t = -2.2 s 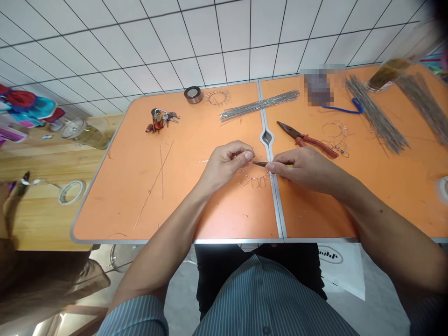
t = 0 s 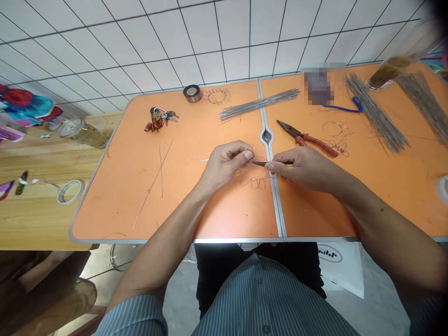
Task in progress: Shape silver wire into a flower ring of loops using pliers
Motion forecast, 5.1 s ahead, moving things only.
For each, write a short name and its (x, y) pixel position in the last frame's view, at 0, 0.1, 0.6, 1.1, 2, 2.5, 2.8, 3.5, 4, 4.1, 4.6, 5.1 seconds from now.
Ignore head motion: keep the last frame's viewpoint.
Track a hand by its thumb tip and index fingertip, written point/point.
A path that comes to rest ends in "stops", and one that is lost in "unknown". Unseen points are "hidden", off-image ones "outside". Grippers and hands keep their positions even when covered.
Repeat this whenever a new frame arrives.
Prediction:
silver wire flower ring: (254, 174) (254, 174) (253, 174) (255, 174) (259, 182) (251, 169) (250, 174) (251, 175) stops
yellow-handled needle-nose pliers: (270, 165) (269, 165) (269, 165) (270, 166) (274, 170) (282, 155) (282, 145) (269, 158) (268, 160) stops
left hand: (258, 151)/(253, 161) (259, 151)/(253, 161) (258, 152)/(252, 161) (261, 152)/(253, 163) (262, 160)/(262, 169) (249, 142)/(244, 151) (248, 142)/(244, 150) (247, 146)/(245, 152) (250, 147)/(245, 153) stops
right hand: (264, 164)/(287, 176) (264, 165)/(287, 176) (265, 164)/(288, 175) (265, 166)/(292, 174) (263, 169)/(282, 182) (277, 157)/(292, 168) (278, 148)/(282, 154) (262, 164)/(280, 159) (262, 166)/(280, 161) (262, 165)/(279, 162) stops

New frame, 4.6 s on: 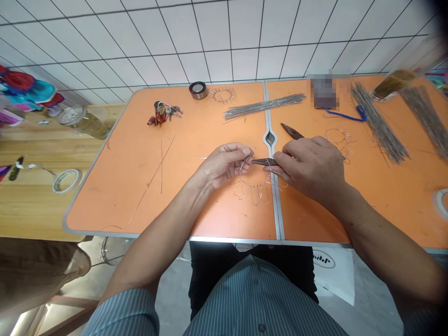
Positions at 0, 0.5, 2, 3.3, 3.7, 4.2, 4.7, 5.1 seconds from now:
yellow-handled needle-nose pliers: (270, 162) (269, 163) (267, 164) (265, 167) (266, 166) (268, 161) (281, 147) (276, 149)
left hand: (254, 149)/(250, 155) (257, 150)/(250, 155) (256, 150)/(247, 156) (254, 156)/(248, 159) (257, 154)/(248, 159) (256, 147)/(246, 153) (257, 146)/(248, 150) (260, 158)/(253, 158)
right hand: (264, 166)/(283, 164) (263, 168)/(283, 168) (263, 167)/(278, 162) (259, 171)/(276, 171) (260, 168)/(276, 172) (262, 163)/(275, 164) (273, 153)/(279, 160) (265, 155)/(274, 168)

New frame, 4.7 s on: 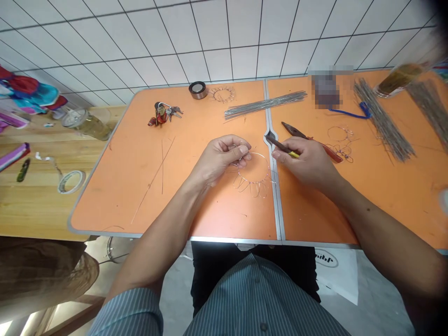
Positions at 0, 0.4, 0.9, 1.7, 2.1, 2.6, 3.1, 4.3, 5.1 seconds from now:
silver wire flower ring: (254, 173) (256, 179) (252, 174) (253, 176) (254, 176) (254, 177) (252, 178) (252, 176) (258, 187)
yellow-handled needle-nose pliers: (281, 146) (276, 148) (270, 158) (268, 160) (268, 161) (269, 162) (268, 162) (268, 161) (269, 153)
left hand: (256, 146)/(247, 149) (260, 158)/(252, 158) (252, 149)/(244, 149) (255, 153)/(246, 152) (256, 155)/(246, 153) (255, 155)/(249, 154) (254, 156)/(247, 155) (255, 155)/(248, 155) (266, 172)/(259, 165)
right hand: (273, 153)/(279, 160) (264, 154)/(274, 168) (264, 162)/(276, 160) (264, 163)/(280, 160) (279, 153)/(283, 165) (274, 156)/(284, 166) (278, 154)/(281, 164) (275, 154)/(280, 164) (259, 162)/(269, 169)

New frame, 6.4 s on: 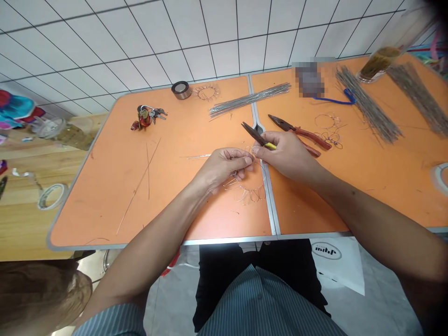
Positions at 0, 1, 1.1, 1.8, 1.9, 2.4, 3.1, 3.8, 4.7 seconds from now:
silver wire flower ring: (246, 176) (248, 181) (248, 181) (249, 182) (250, 182) (249, 184) (249, 187) (250, 180) (245, 179)
left hand: (255, 159)/(253, 161) (253, 169)/(253, 166) (254, 168)/(253, 164) (260, 166)/(253, 167) (260, 166)/(254, 166) (260, 163)/(253, 169) (261, 160)/(248, 168) (259, 152)/(247, 157) (245, 139)/(239, 150)
right hand: (254, 151)/(263, 155) (251, 153)/(255, 155) (251, 152)/(255, 155) (255, 154)/(255, 154) (255, 154)/(256, 154) (256, 153)/(256, 155) (253, 153)/(255, 156) (249, 157)/(254, 152) (258, 140)/(265, 151)

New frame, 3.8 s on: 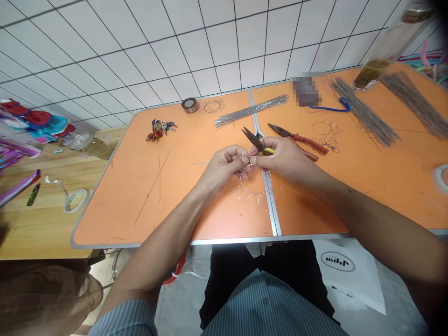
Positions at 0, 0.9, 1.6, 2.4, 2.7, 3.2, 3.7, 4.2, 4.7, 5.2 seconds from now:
silver wire flower ring: (250, 182) (245, 182) (241, 173) (243, 172) (241, 171) (241, 175) (240, 176) (240, 178) (240, 180) (243, 184)
yellow-handled needle-nose pliers: (258, 144) (262, 141) (259, 142) (255, 145) (264, 136) (266, 149) (260, 151) (261, 152) (261, 154) (262, 157)
left hand: (257, 157)/(248, 161) (244, 146)/(240, 156) (234, 138)/(232, 148) (243, 142)/(240, 154) (236, 137)/(233, 148) (240, 140)/(236, 152) (242, 141)/(236, 153) (244, 143)/(238, 156) (243, 145)/(238, 158) (245, 151)/(242, 159)
right hand: (249, 161)/(253, 157) (256, 146)/(263, 156) (253, 147)/(265, 157) (247, 153)/(255, 160) (254, 143)/(262, 155) (262, 157)/(275, 149) (258, 163)/(277, 147) (257, 160)/(276, 148) (256, 166)/(282, 150) (258, 169)/(286, 153)

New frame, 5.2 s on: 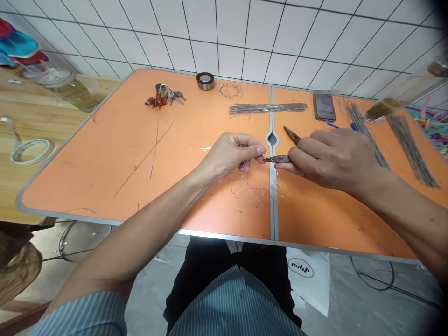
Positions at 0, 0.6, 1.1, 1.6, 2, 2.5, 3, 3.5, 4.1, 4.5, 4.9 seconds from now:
silver wire flower ring: (257, 182) (254, 185) (253, 188) (253, 190) (253, 190) (254, 191) (254, 190) (255, 171) stops
yellow-handled needle-nose pliers: (281, 160) (282, 162) (282, 165) (282, 169) (281, 169) (281, 171) (281, 169) (286, 175) (276, 177) hidden hidden
left hand: (270, 148)/(262, 156) (270, 153)/(264, 157) (270, 155)/(263, 161) (270, 160)/(266, 165) (269, 162)/(266, 165) (270, 163)/(266, 166) (271, 162)/(266, 166) (268, 143)/(256, 147) (264, 141)/(257, 149) (261, 140)/(254, 149) (263, 141)/(258, 149)
right hand: (275, 170)/(306, 162) (279, 170)/(303, 159) (278, 174)/(305, 164) (278, 175)/(306, 170) (276, 176)/(301, 172) (275, 176)/(297, 175) (276, 172)/(293, 171) (285, 179)/(291, 178) (268, 157)/(267, 161) stops

